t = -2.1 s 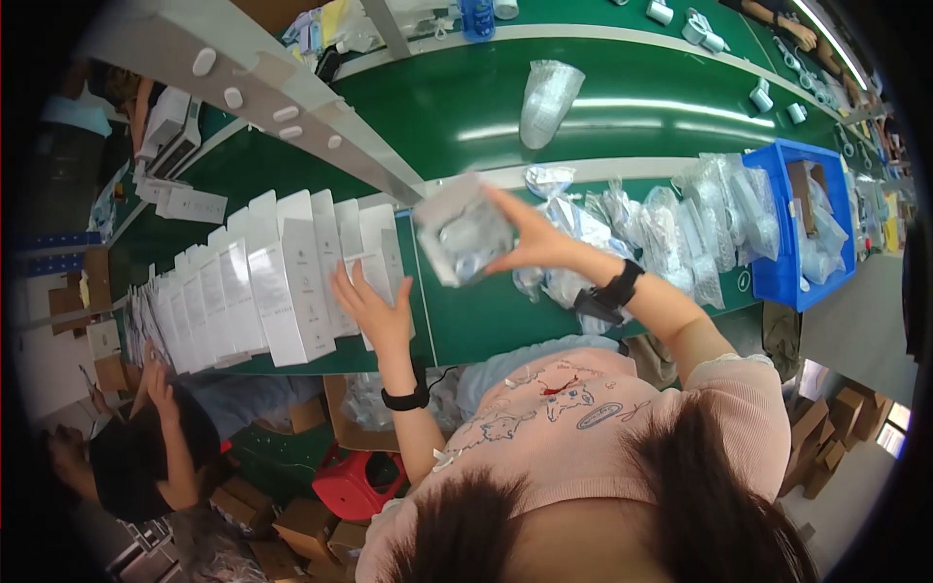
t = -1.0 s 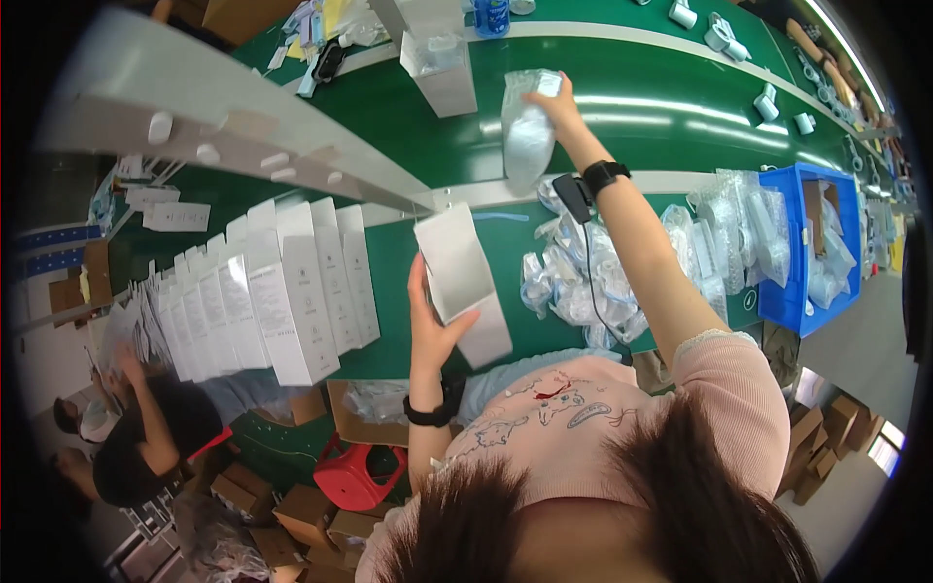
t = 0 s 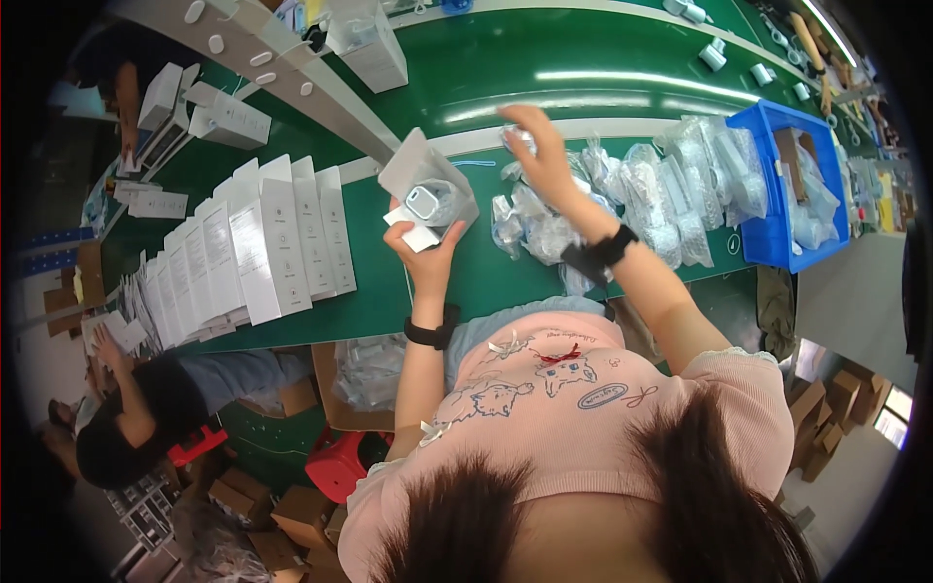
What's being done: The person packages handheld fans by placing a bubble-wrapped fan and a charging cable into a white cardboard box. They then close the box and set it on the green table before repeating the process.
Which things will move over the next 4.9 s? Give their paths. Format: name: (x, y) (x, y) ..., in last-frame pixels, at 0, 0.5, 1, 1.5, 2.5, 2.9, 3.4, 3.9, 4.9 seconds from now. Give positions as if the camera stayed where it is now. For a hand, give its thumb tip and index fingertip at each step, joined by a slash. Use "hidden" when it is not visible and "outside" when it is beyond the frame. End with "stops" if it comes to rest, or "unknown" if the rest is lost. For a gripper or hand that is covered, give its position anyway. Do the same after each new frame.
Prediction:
white cardboard box: (427, 187) (421, 200) (417, 199) (415, 195) (352, 59) stops
white cardboard box: (271, 245) (271, 245) (271, 245) (276, 238) (471, 245) (457, 150) (456, 190) (456, 196) (439, 201)
bubble-wrapped handheld fan: (432, 198) (420, 209) (427, 220) (422, 200) (488, 11) (488, 11) hidden hidden hidden
bubble-wrapped handheld fan: hidden hidden hidden hidden (575, 41) (545, 37) (503, 74) (460, 189) (434, 205)
bagged charging cable: (519, 141) (517, 120) (432, 210) (425, 210) hidden hidden hidden hidden hidden
bagged charging cable: hidden hidden hidden hidden hidden hidden hidden (548, 168) (451, 228)
left hand: (463, 222)/(410, 217) (433, 221)/(421, 214) (416, 210)/(405, 211) (281, 267)/(234, 238) (475, 242)/(457, 202) (475, 193)/(438, 143) (488, 193)/(428, 184) (474, 229)/(421, 208) (434, 224)/(442, 201)
right hand: (503, 149)/(496, 117) (524, 137)/(518, 104) (457, 226)/(443, 209) (448, 227)/(430, 147) (571, 44)/(579, 13) (552, 47)/(558, 2) (462, 143)/(484, 93) (544, 164)/(550, 143) (469, 233)/(456, 225)

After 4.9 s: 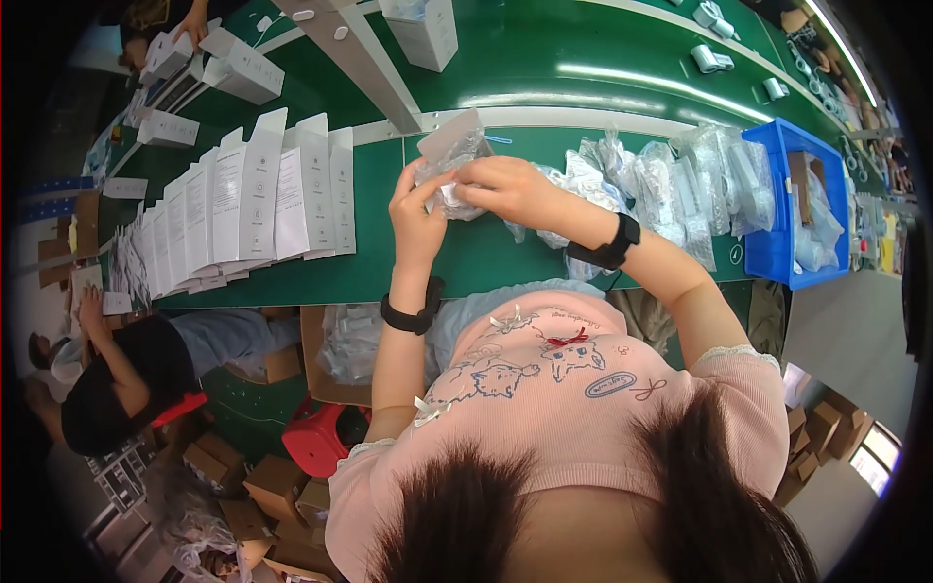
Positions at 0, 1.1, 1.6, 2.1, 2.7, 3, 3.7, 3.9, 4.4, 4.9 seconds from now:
white cardboard box: (455, 163) (462, 161) (556, 13) (574, 1) stops
white cardboard box: (303, 192) (303, 192) (321, 185) (466, 201) (473, 181) (491, 139) (481, 124) (476, 106) (471, 115) (469, 118)
bubble-wrapped handheld fan: (455, 157) (463, 162) (559, 8) outside outside hidden hidden hidden hidden hidden
bubble-wrapped handheld fan: hidden (685, 196) (685, 196) (685, 196) (704, 188) (636, 106) (486, 128) (480, 112) (476, 120) (471, 115)
bagged charging cable: (461, 197) (477, 182) hidden hidden hidden hidden hidden hidden hidden hidden
bagged charging cable: hidden hidden hidden hidden hidden hidden hidden (582, 163) (577, 171) (490, 132)
left hand: (442, 192)/(453, 169) (454, 203)/(457, 178) (336, 243)/(309, 185) (460, 250)/(430, 200) (465, 197)/(424, 154) (491, 186)/(456, 139) (495, 168)/(443, 140) (492, 152)/(437, 123) (472, 148)/(460, 142) (452, 131)/(443, 133)
right hand: (478, 204)/(466, 194) (504, 183)/(509, 129) (532, 72)/(556, 20) (603, 83)/(617, 55) (686, 184)/(707, 151) (671, 98)/(674, 81) (548, 135)/(548, 110) (576, 158)/(574, 139) (579, 176)/(573, 165) (520, 123)/(515, 117)

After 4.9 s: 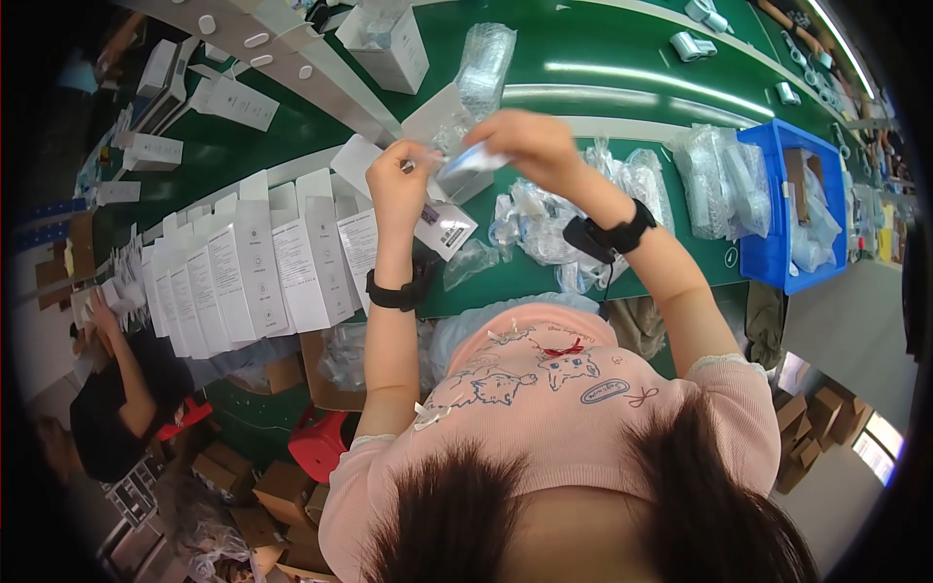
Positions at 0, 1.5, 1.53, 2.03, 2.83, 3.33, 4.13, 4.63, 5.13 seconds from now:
white cardboard box: (449, 146) outside stops
white cardboard box: (411, 203) (388, 174) (385, 176) (450, 202) (456, 167) (435, 162) (439, 205) (426, 199) (454, 176)
bubble-wrapped handheld fan: (484, 69) (424, 87) (423, 89) (539, 193) (498, 93) (450, 170) (459, 196) (446, 181) (467, 174)
bagged charging cable: hidden hidden hidden hidden (501, 228) (501, 228) (507, 231) (433, 229) (472, 201)
left hand: (434, 155)/(426, 156) (400, 205)/(299, 219) (402, 209)/(297, 223) (447, 216)/(392, 156) (478, 172)/(427, 132) (468, 199)/(412, 189) (448, 217)/(434, 211) (428, 202)/(414, 205) (432, 192)/(411, 178)
right hand: (502, 150)/(496, 146) (423, 69)/(455, 29) (421, 72)/(454, 30) (535, 161)/(525, 84) (533, 59)/(585, 47) (482, 178)/(475, 139) (520, 217)/(515, 210) (466, 238)/(461, 235) (475, 212)/(476, 142)

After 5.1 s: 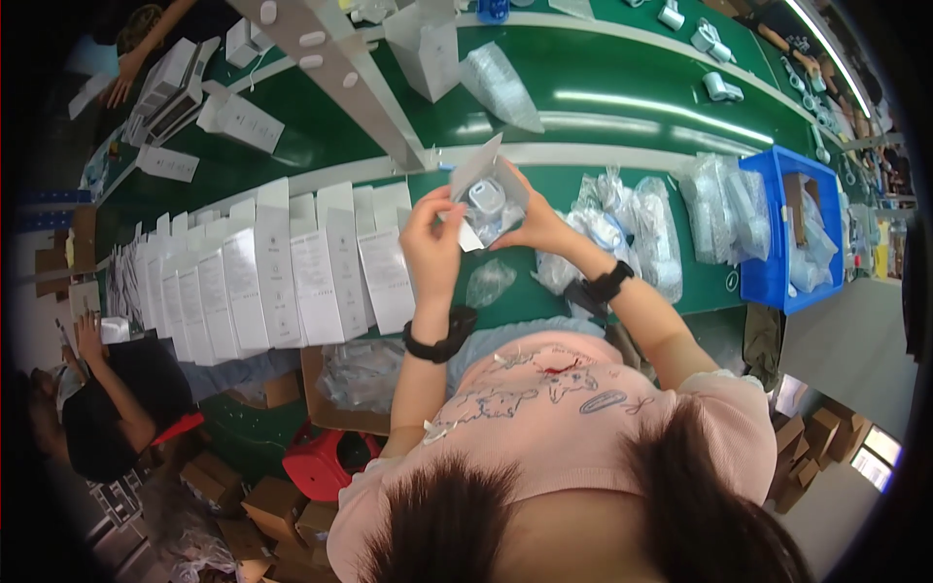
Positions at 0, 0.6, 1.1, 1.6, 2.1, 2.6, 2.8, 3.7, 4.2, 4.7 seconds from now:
white cardboard box: (488, 197) (580, 32) (431, 39) stops
white cardboard box: (386, 267) (448, 262) (439, 211) (491, 160) (473, 164) (486, 194) (481, 197) (479, 195) (612, 40) (516, 67)
white cardboard box: hidden (328, 272) (328, 272) (328, 272) (328, 272) (328, 272) (328, 272) (328, 272) (431, 253) (438, 265)
bubble-wrapped handheld fan: (487, 197) (586, 26) (432, 29) stops
bubble-wrapped handheld fan: (501, 87) (501, 87) (466, 99) (593, 127) (550, 130) (488, 192) (485, 198) (479, 196) (617, 47) (597, 47)
bubble-wrapped handheld fan: hidden hidden (564, 95) (564, 95) (564, 95) (564, 95) (564, 95) (564, 95) (564, 95) (483, 95)
bagged charging cable: hidden hidden hidden hidden hidden hidden (620, 192) (487, 220) hidden hidden
left hand: (455, 212)/(436, 198) (448, 255)/(410, 215) (455, 245)/(419, 197) (510, 200)/(474, 161) (516, 201)/(461, 187) (509, 233)/(457, 211) (495, 234)/(466, 204) (401, 212)/(358, 183) (445, 289)/(409, 237) (441, 261)/(414, 238)
right hand: (495, 234)/(499, 166) (579, 61)/(616, 34) (448, 96)/(458, 51) (631, 99)/(649, 78) (568, 122)/(620, 108) (567, 176)/(577, 151) (613, 187)/(623, 168) (495, 240)/(508, 155) (602, 56)/(656, 38) (478, 87)/(511, 47)

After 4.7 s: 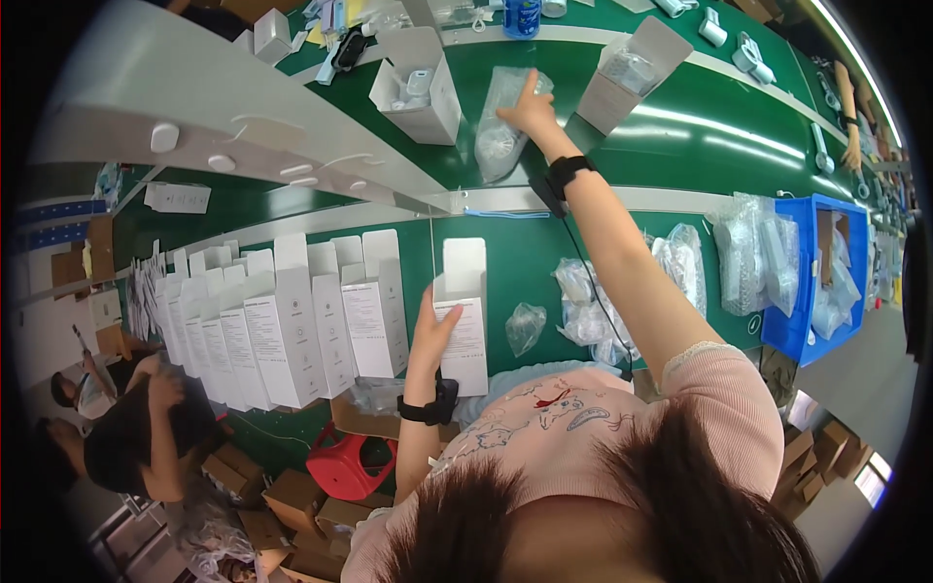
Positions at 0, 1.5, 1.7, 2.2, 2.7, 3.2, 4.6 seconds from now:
white cardboard box: (461, 313) (510, 236) (516, 239) (511, 234) stops
bubble-wrapped handheld fan: (506, 124) (514, 250) (523, 254) (518, 237) (513, 232) stops
bagged charging cable: hidden (567, 270) (562, 279) (573, 278) (566, 292) (564, 260) (519, 262)
left hand: (464, 310)/(436, 280) (530, 283)/(483, 258) (533, 285)/(507, 256) (506, 256)/(498, 251) (499, 248)/(490, 246) (498, 249)/(490, 247) (473, 264)/(447, 236)
right hand: (500, 112)/(536, 67) (571, 271)/(573, 250) (568, 285)/(574, 272) (599, 270)/(606, 261) (591, 269)/(591, 261) (579, 267)/(580, 236) (527, 269)/(548, 192)

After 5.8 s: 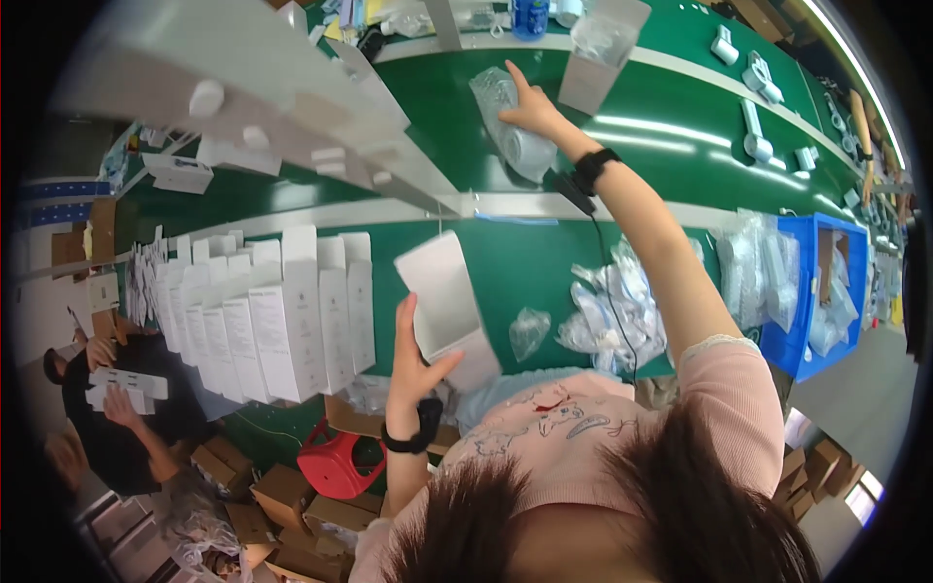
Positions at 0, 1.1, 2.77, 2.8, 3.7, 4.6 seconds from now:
white cardboard box: (449, 309) (528, 228) (528, 250) (526, 249) (555, 70) (513, 79)
white cardboard box: (359, 302) (359, 302) (359, 302) (359, 302) (451, 310) (492, 251)
bubble-wrapped handheld fan: (512, 125) (602, 234) (539, 266) (537, 264) (560, 65) (514, 67)
bubble-wrapped handheld fan: hidden hidden hidden hidden (649, 112) (600, 113)
bagged charging cable: hidden hidden (525, 261) (523, 259) (558, 76) (515, 78)
left hand: (459, 344)/(416, 292) (564, 258)/(508, 239) (512, 264)/(494, 267) (510, 266)/(494, 267) (465, 355)/(428, 303) (508, 288)/(477, 234)
right hand: (508, 118)/(515, 68) (581, 201)/(655, 185) (541, 299)/(538, 284) (539, 302)/(534, 288) (554, 107)/(592, 46) (598, 84)/(614, 65)

